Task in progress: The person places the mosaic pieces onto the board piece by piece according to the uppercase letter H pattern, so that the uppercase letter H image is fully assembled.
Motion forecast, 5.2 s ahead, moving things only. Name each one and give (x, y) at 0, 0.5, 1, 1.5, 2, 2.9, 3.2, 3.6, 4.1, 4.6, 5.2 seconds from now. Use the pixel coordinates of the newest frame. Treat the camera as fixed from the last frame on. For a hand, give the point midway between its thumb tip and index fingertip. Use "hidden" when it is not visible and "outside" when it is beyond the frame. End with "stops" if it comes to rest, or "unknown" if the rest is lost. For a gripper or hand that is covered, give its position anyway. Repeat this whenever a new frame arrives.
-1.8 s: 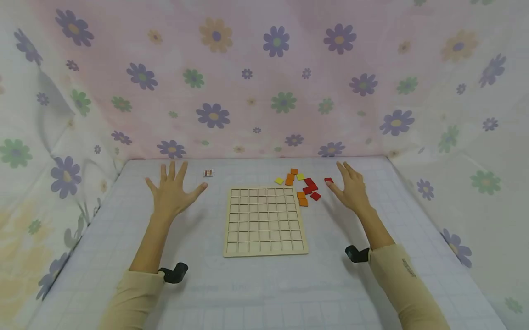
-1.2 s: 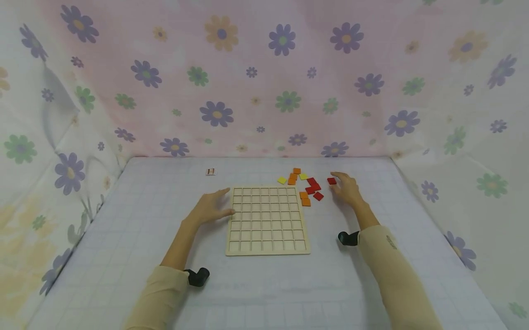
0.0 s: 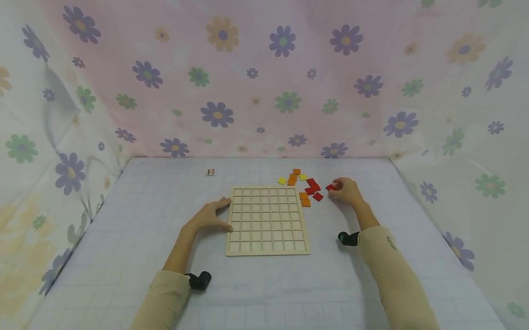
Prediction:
red square mosaic tile: (331, 187) (302, 184) (269, 190) (256, 194) (254, 194) (254, 197) (254, 197) (253, 197) (245, 196) stops
right hand: (336, 187) (307, 184) (274, 190) (260, 195) (258, 195) (257, 197) (257, 198) (256, 197) (247, 197) (249, 199) (302, 176)

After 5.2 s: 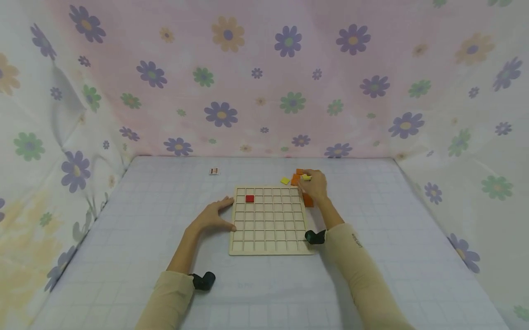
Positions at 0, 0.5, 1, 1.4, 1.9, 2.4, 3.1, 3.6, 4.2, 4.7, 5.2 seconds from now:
red square mosaic tile: (314, 181) (314, 181) (290, 180) (270, 191) (250, 201) (249, 205) stops
right hand: (306, 176) (319, 181) (296, 180) (275, 191) (253, 202) (252, 204) (253, 207) (253, 208) (285, 194) (324, 188) (324, 188)

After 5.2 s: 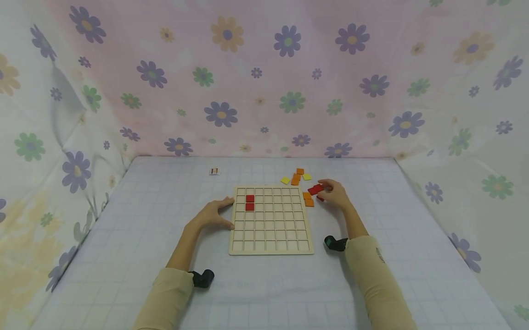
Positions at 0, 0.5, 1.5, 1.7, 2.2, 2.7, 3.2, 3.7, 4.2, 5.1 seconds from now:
red square mosaic tile: (318, 188) (318, 187) (288, 190) (278, 193) (259, 201) (252, 208) (248, 213) stops
right hand: (324, 188) (324, 188) (294, 191) (283, 195) (263, 203) (255, 209) (252, 214) (249, 215) (249, 217) (255, 215)

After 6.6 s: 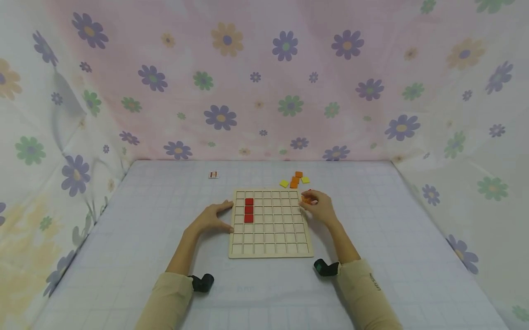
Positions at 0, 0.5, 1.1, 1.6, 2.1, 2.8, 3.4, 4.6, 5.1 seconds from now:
red square mosaic tile: (321, 199) (321, 199) (321, 199) (285, 198) (248, 215) (246, 223) (248, 224) stops
right hand: (306, 200) (329, 200) (328, 199) (291, 200) (254, 217) (251, 224) (251, 223) (252, 226) (249, 219)

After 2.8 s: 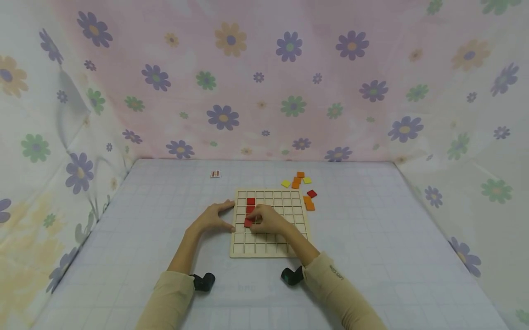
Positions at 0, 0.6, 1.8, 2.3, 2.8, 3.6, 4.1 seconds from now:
right hand: (252, 224) (252, 223) (254, 226) (251, 219) (251, 221) (294, 196) (321, 191)

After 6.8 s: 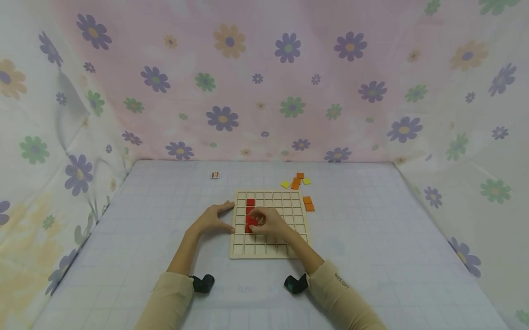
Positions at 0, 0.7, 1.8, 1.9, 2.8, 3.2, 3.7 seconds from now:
red square mosaic tile: (253, 222) (248, 231) (247, 234) (248, 234) (248, 238) stops
right hand: (254, 223) (250, 233) (249, 240) (250, 240) (251, 238) (275, 213) (313, 189)

